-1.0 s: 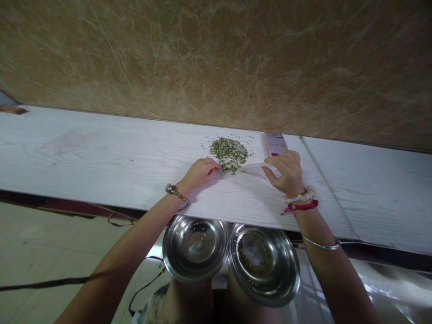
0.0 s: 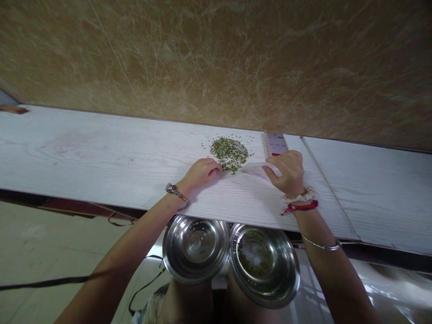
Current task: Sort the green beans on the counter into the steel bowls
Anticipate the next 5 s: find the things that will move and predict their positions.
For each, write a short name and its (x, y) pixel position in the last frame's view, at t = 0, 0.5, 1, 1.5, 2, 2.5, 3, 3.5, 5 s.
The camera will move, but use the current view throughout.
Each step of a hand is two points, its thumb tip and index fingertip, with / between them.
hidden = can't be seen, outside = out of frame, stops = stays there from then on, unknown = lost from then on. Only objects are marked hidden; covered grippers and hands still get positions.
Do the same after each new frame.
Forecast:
translucent plastic scraper: (258, 168) (257, 169) (255, 171) (255, 170) (255, 172) (253, 173) (253, 174) (254, 174) (227, 183)
left hand: (214, 169)/(220, 172) (214, 170)/(221, 173) (213, 169)/(220, 172) (213, 169)/(220, 172) (213, 170)/(220, 172) (212, 170)/(220, 173) (212, 170)/(220, 173) (211, 170)/(220, 172) (181, 170)/(188, 170)
right hand: (261, 165)/(263, 164) (260, 165)/(262, 165) (259, 167)/(261, 165) (258, 167)/(260, 165) (259, 168)/(261, 167) (255, 168)/(257, 167) (256, 169)/(257, 168) (258, 169)/(258, 167) (227, 181)/(232, 188)

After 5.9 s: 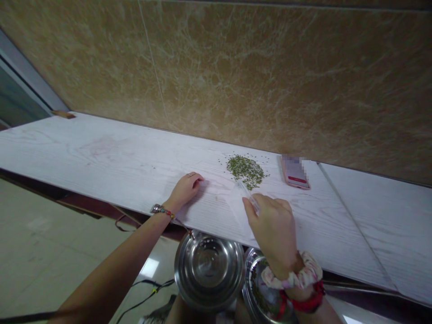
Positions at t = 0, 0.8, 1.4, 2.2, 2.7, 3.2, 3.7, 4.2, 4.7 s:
translucent plastic scraper: (248, 196) (234, 217) (228, 227) (273, 186) (271, 185) (270, 191) (271, 192) (276, 193) (277, 192)
left hand: (196, 183)/(203, 183) (198, 184)/(204, 183) (198, 184)/(204, 183) (203, 182)/(209, 182) (216, 174)/(222, 172) stops
right hand: (248, 195)/(248, 207) (238, 218)/(240, 221) (236, 230)/(236, 231) (284, 189)/(284, 189) (276, 183)/(273, 182) (275, 187)/(271, 187) (277, 191)/(273, 191) (283, 191)/(282, 191) (285, 191)/(285, 190)

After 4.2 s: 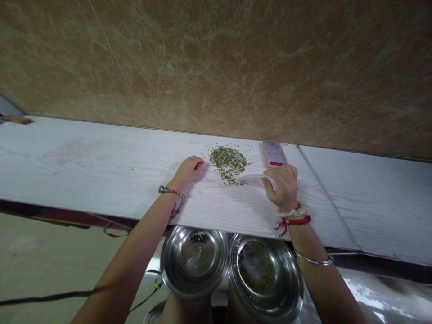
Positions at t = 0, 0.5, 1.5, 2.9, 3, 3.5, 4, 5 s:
translucent plastic scraper: (256, 179) (257, 179) (258, 185) (262, 201) (264, 205) (272, 237) (278, 219) (253, 178)
small cluster of green beans: (241, 184) (241, 183) (244, 191) (249, 205) (250, 209) hidden hidden hidden
left hand: (199, 166)/(205, 165) (199, 166)/(205, 166) (199, 167)/(205, 166) (217, 177)/(222, 179) (220, 180)/(223, 182) (226, 191)/(229, 193) (221, 179)/(224, 181) (211, 172)/(217, 173)
right hand: (262, 177)/(261, 177) (264, 176)/(264, 176) (265, 180)/(264, 179) (269, 198)/(268, 198) (272, 203)/(270, 203) (288, 238)/(285, 239) (287, 215)/(284, 215) (261, 173)/(261, 171)

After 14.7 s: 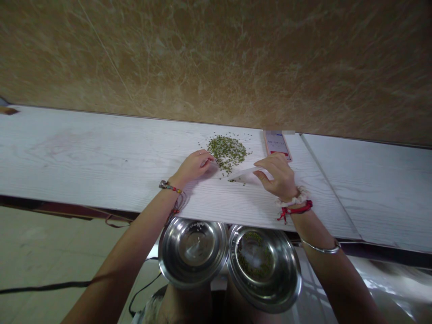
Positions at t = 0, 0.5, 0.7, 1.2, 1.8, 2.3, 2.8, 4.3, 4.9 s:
translucent plastic scraper: (249, 176) (241, 176) (240, 174) (240, 174) (240, 174) (243, 174) (247, 174) (239, 177) (239, 182)
left hand: (208, 162)/(215, 162) (212, 165)/(206, 154) stops
right hand: (253, 170)/(251, 168) (246, 172)/(244, 169) (244, 170)/(242, 167) (244, 170)/(243, 167) (244, 173)/(243, 169) (246, 173)/(245, 169) (251, 169)/(250, 166) (243, 173)/(243, 170) (242, 176)/(241, 173)

